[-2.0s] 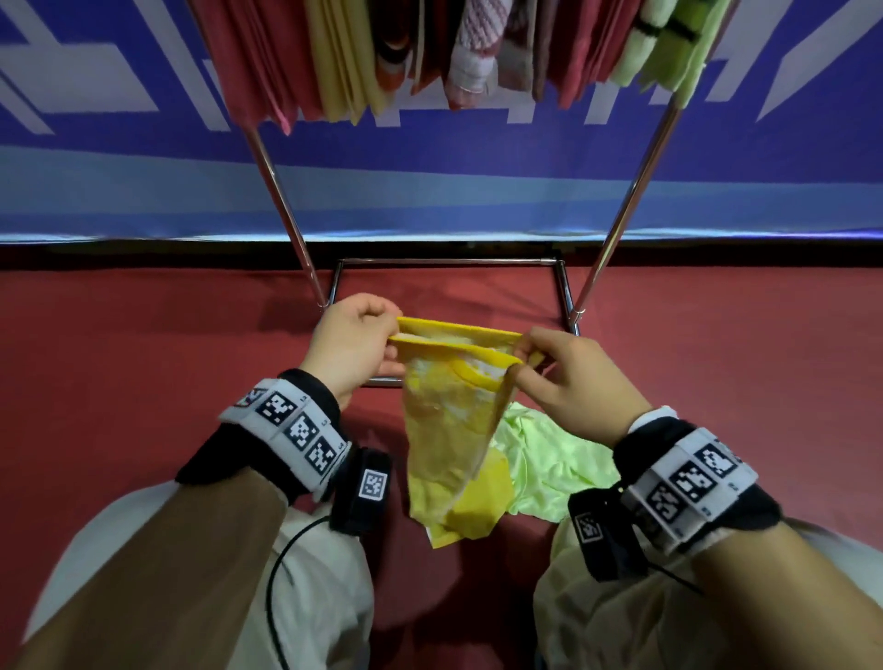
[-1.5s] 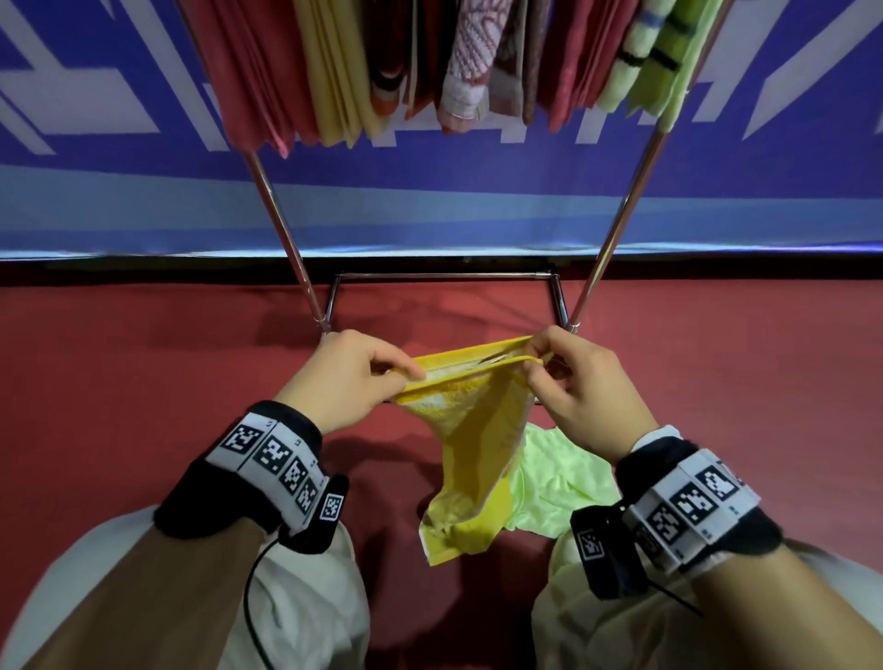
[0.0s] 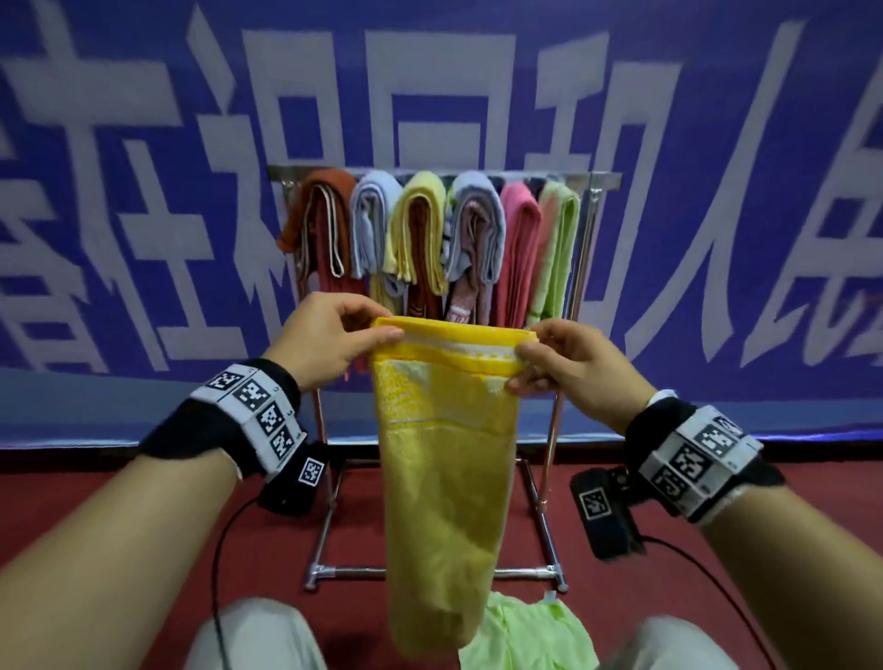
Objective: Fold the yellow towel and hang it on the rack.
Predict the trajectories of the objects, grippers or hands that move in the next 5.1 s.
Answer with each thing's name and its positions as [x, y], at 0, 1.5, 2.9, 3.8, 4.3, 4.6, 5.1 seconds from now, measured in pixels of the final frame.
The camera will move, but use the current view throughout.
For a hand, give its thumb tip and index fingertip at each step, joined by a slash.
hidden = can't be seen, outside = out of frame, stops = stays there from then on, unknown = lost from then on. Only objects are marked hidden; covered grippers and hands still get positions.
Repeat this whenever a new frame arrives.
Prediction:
bright yellow towel: [446, 477] [457, 540] [457, 529] [437, 543] [446, 508] stops
left hand: [401, 331]/[396, 323] [446, 459]/[445, 466] [445, 456]/[451, 458] [448, 384]/[450, 385] [445, 397]/[447, 395] [453, 462]/[454, 450] [458, 460]/[459, 458]
right hand: [520, 343]/[519, 349] [470, 447]/[469, 459] [474, 448]/[474, 445] [488, 386]/[483, 380] [471, 428]/[461, 425] [476, 426]/[461, 435] [453, 492]/[446, 500]

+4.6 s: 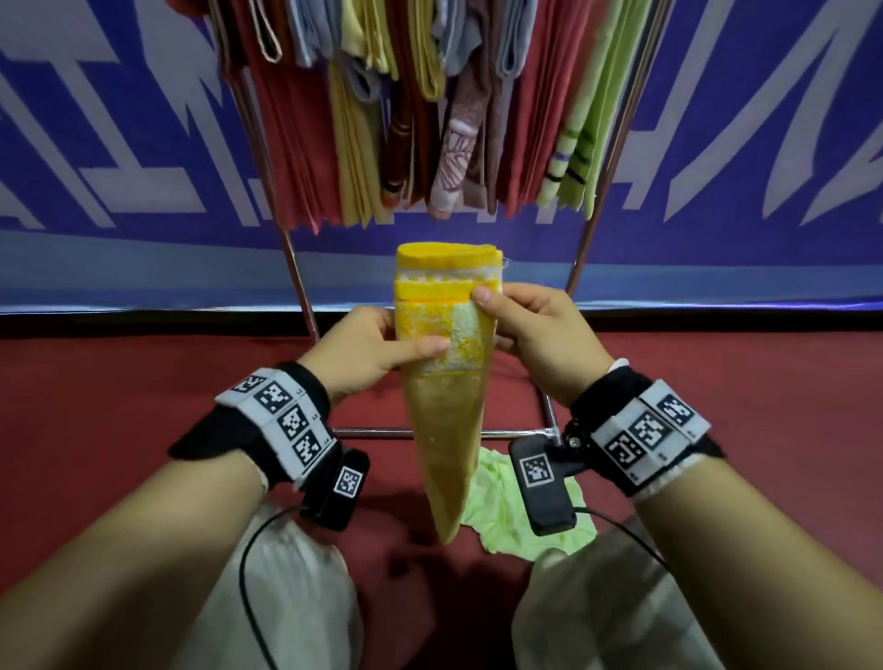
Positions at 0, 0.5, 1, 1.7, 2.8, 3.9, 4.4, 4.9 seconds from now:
bright yellow towel: [446, 390] [441, 389] [465, 381] [448, 402] [445, 408] [438, 387] [426, 381] [443, 383]
left hand: [447, 339]/[450, 323] [454, 336]/[456, 333] [466, 379]/[471, 378] [454, 350]/[454, 347] [438, 344]/[441, 348] [427, 340]/[439, 337] [425, 347]/[434, 346] [430, 341]/[429, 344]
right hand: [480, 292]/[459, 304] [448, 373]/[441, 381] [491, 328]/[473, 337] [451, 368]/[440, 378] [442, 356]/[442, 388] [451, 336]/[448, 377] [455, 336]/[476, 381] [452, 354]/[478, 378]

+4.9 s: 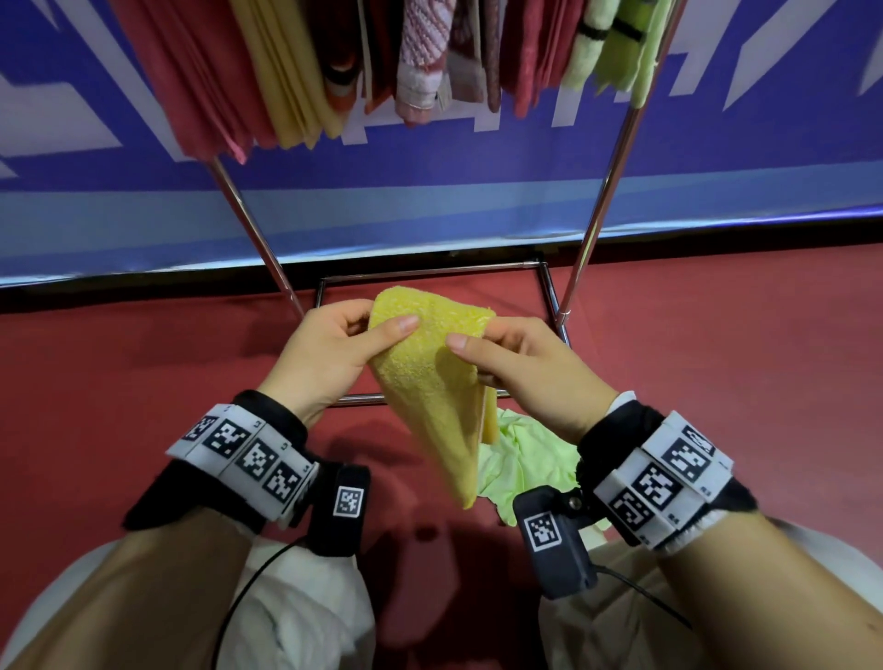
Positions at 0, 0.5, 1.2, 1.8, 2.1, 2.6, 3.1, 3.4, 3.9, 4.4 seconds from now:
bright yellow towel: [435, 380] [448, 390] [448, 385] [444, 409] [437, 395] [423, 381] [441, 409] [461, 389] [473, 362] [472, 344]
left hand: [412, 318]/[413, 318] [424, 334]/[398, 273] [459, 414]/[457, 373] [440, 435]/[453, 397] [436, 399]/[449, 363] [425, 355]/[437, 323] [443, 383]/[459, 341] [455, 378]/[447, 319] [455, 401]/[454, 381] [461, 407]/[463, 365]
right hand: [444, 337]/[487, 374] [437, 335]/[430, 361] [557, 241]/[438, 273] [556, 244]/[476, 261] [548, 257]/[490, 276] [491, 293]/[464, 372] [467, 319]/[439, 343] [493, 290]/[459, 309] [505, 287]/[477, 285] [514, 265]/[475, 274]

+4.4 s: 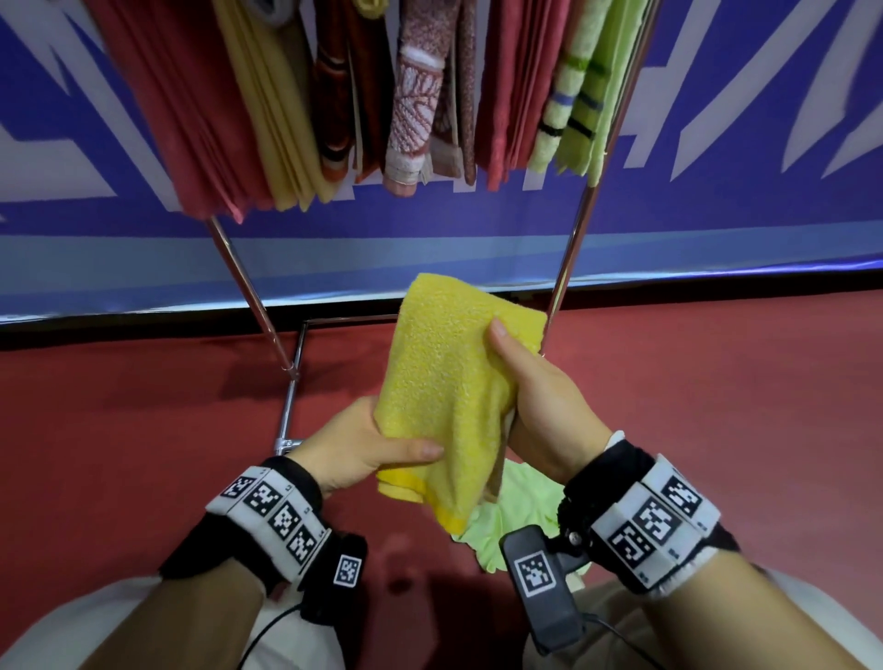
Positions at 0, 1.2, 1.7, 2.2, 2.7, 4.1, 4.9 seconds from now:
bright yellow towel: [451, 394] hidden outside hidden outside outside outside

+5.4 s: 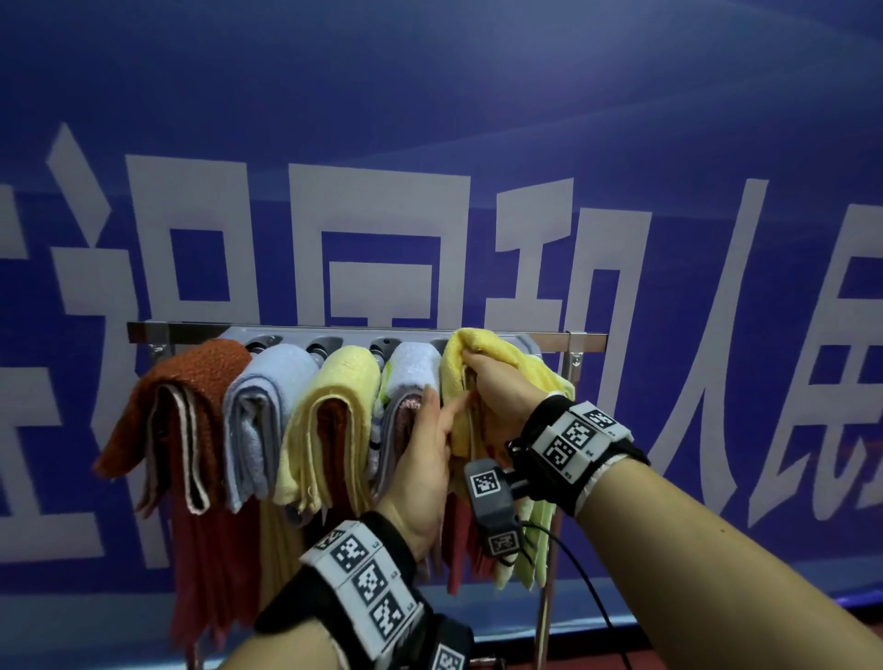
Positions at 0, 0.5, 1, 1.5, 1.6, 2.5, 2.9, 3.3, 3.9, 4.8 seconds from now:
bright yellow towel: [472, 370] [475, 372] [488, 375] [488, 383] [483, 388] [468, 392] [471, 395] [471, 393] [480, 380] [480, 380]
left hand: [436, 391]/[485, 391] [469, 390]/[509, 411] [452, 376]/[492, 406] [445, 376]/[489, 399] [447, 377]/[490, 401] [450, 412]/[470, 444] [471, 458]/[484, 472] [452, 465]/[456, 434] [485, 611]/[495, 591] outside
right hand: [458, 354]/[439, 369] [481, 341]/[459, 415] [558, 350]/[515, 402] [562, 358]/[515, 386] [528, 372]/[487, 391] [499, 353]/[458, 392] [505, 401]/[477, 424] [512, 427]/[478, 431] [498, 616]/[482, 629] outside

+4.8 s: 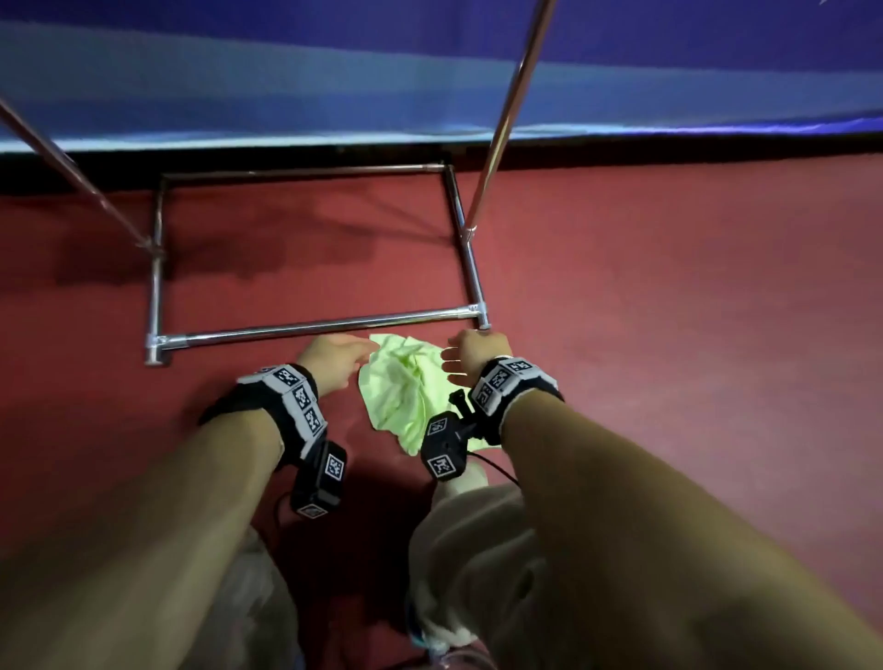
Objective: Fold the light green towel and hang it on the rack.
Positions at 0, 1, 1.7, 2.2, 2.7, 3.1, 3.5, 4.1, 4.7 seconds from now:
light green towel: [411, 390] [433, 382] [367, 375] [264, 369] hidden hidden hidden hidden hidden
left hand: [374, 346]/[378, 350] [394, 406]/[374, 401] [371, 347]/[375, 338] [288, 240]/[295, 232] unknown
right hand: [457, 340]/[444, 350] [410, 408]/[410, 405] [376, 358]/[379, 372] [254, 243]/[256, 270] unknown

